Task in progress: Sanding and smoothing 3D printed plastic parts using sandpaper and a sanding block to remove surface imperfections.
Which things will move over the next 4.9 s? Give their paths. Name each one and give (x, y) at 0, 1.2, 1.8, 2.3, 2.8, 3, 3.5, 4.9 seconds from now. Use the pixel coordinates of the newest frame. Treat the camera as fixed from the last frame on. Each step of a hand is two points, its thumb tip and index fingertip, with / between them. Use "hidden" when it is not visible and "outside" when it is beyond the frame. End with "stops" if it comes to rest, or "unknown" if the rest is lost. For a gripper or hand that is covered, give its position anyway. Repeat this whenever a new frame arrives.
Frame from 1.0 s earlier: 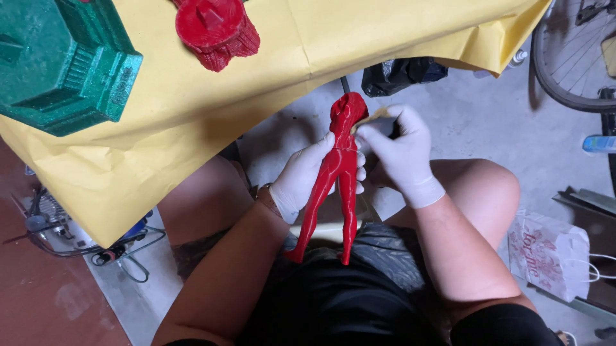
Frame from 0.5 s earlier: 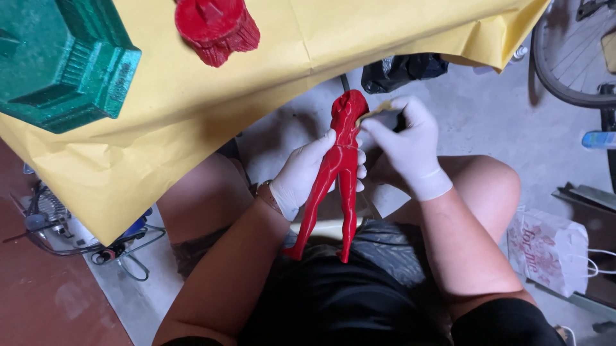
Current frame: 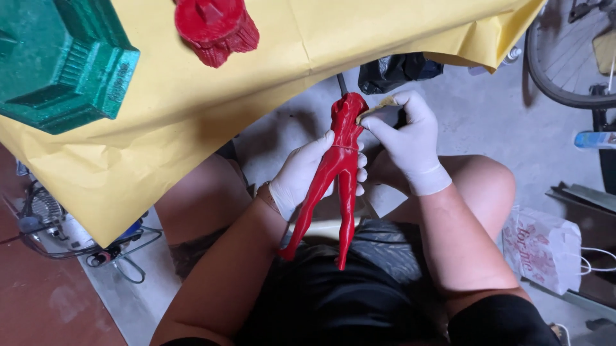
black sanding block with sandpaper: (386, 111) (389, 108) (374, 122) (378, 121) (386, 109) (423, 101) (382, 115) (370, 115)
left hand: (352, 130)/(364, 141) (342, 134)/(365, 145) (338, 133)/(364, 142) (351, 137)/(365, 145) (336, 131)/(361, 144) (334, 131)/(366, 150) (340, 136)/(368, 150) (360, 135)/(365, 149)
right hand: (362, 118)/(387, 103) (365, 118)/(390, 103) (349, 133)/(369, 117) (354, 132)/(374, 116) (366, 116)/(391, 102) (409, 100)/(428, 96) (360, 122)/(382, 107) (351, 129)/(364, 114)

